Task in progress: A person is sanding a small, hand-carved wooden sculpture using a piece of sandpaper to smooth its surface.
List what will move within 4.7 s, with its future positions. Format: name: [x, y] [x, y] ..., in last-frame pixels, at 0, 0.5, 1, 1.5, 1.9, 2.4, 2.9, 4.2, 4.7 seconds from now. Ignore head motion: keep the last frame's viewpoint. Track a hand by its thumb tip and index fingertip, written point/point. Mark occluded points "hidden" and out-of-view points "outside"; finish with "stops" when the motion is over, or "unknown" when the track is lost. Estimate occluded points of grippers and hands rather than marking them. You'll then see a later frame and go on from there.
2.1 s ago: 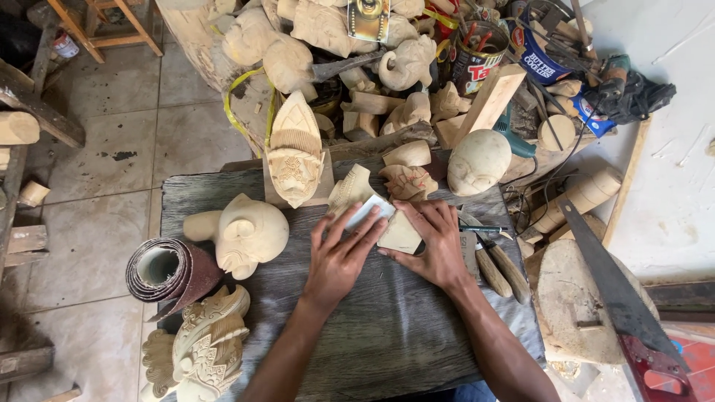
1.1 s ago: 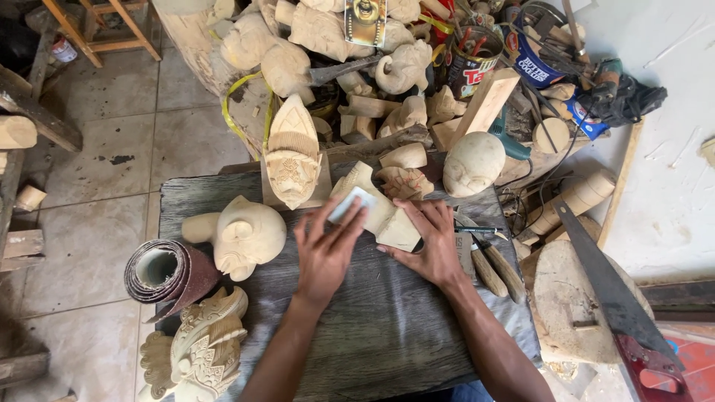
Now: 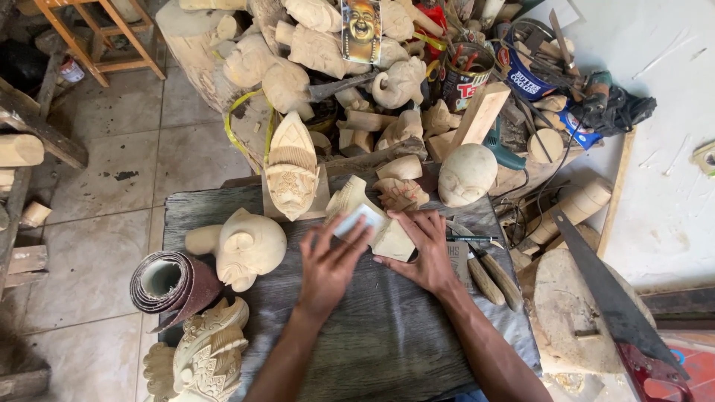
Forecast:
small pale blue sandpaper piece: [357, 223] [346, 218] [363, 226] [344, 217] [360, 227] [340, 216] [360, 226] [359, 223] [349, 219]
left hand: [364, 247]/[372, 232] [354, 237]/[362, 222] [367, 252]/[377, 236] [353, 238]/[359, 226] [366, 249]/[375, 234] [348, 235]/[355, 222] [365, 246]/[375, 234] [364, 246]/[375, 234] [355, 237]/[363, 225]

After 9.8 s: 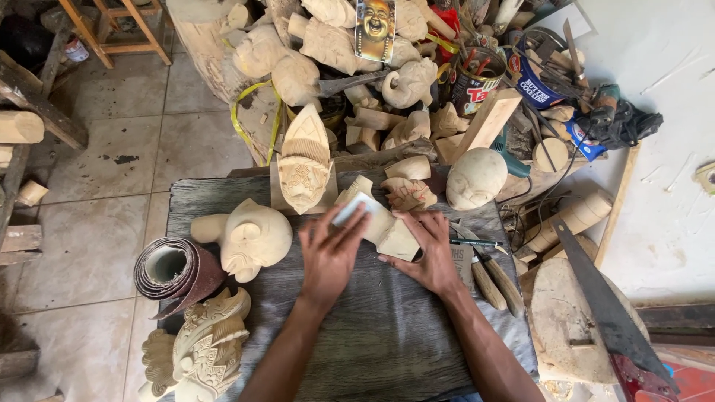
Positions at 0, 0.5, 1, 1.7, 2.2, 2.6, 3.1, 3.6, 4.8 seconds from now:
small pale blue sandpaper piece: [354, 211] [364, 214] [368, 214] [362, 212] [362, 216] [374, 221] [350, 208] [369, 219] [352, 208]
left hand: [364, 233]/[370, 220] [370, 238]/[377, 226] [371, 231]/[374, 222] [367, 233]/[372, 222] [370, 237]/[374, 226] [379, 244]/[388, 231] [357, 229]/[363, 217] [377, 242]/[384, 229] [361, 228]/[366, 218]
right hand: [382, 260]/[395, 214] [382, 259]/[396, 212] [382, 257]/[397, 213] [385, 256]/[400, 212] [388, 252]/[406, 206] [389, 252]/[410, 205] [389, 251]/[412, 205] [389, 252]/[411, 205] [387, 252]/[406, 207]

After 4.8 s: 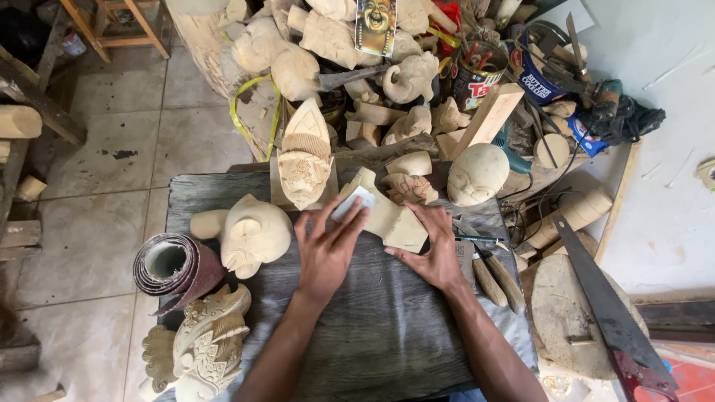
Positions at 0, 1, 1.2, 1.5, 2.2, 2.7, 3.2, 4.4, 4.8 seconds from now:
small pale blue sandpaper piece: [353, 204] [356, 203] [377, 210] [376, 208] [373, 209] [367, 206] [372, 209] stops
left hand: [362, 225]/[367, 215] [362, 223]/[369, 212] [374, 236]/[384, 226] [369, 237]/[380, 227] stops
right hand: [388, 249]/[408, 204] [387, 248]/[404, 210] [388, 247]/[407, 207] [390, 245]/[408, 206] [396, 239]/[406, 212] [392, 243]/[402, 217] [394, 240]/[404, 215] [390, 245]/[399, 220] [392, 243]/[400, 219]

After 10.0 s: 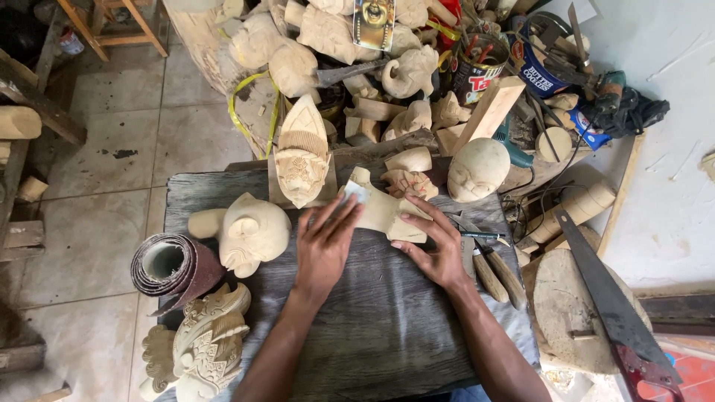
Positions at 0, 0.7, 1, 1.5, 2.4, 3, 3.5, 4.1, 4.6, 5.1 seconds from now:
small pale blue sandpaper piece: [353, 195] [361, 199] [362, 201] [363, 201] [374, 206] [362, 199] [377, 208] [374, 207] [362, 199] [374, 207]
left hand: [356, 221]/[362, 211] [359, 223]/[365, 212] [361, 223]/[367, 214] [361, 226]/[369, 215] [369, 232]/[378, 225] [360, 223]/[368, 213] [373, 234]/[382, 225] [370, 236]/[378, 227] [361, 224]/[367, 214] [371, 234]/[379, 225]

